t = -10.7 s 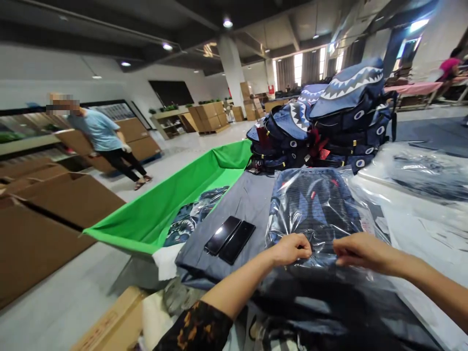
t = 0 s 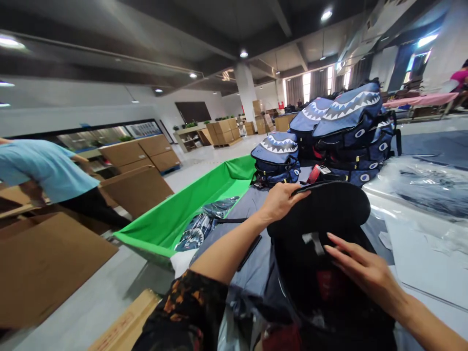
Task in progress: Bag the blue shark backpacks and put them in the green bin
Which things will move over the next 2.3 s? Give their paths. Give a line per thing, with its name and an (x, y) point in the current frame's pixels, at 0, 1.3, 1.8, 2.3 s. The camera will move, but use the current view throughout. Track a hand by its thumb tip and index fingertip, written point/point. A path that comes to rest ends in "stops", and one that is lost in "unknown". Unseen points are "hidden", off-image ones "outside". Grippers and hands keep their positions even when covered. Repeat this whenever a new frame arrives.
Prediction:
blue checkered shark backpack: (322, 258) (325, 248) (320, 244) (316, 240)
right hand: (344, 263)/(331, 248) (356, 233)/(359, 225) (423, 274)/(437, 288) (450, 258)/(453, 265)

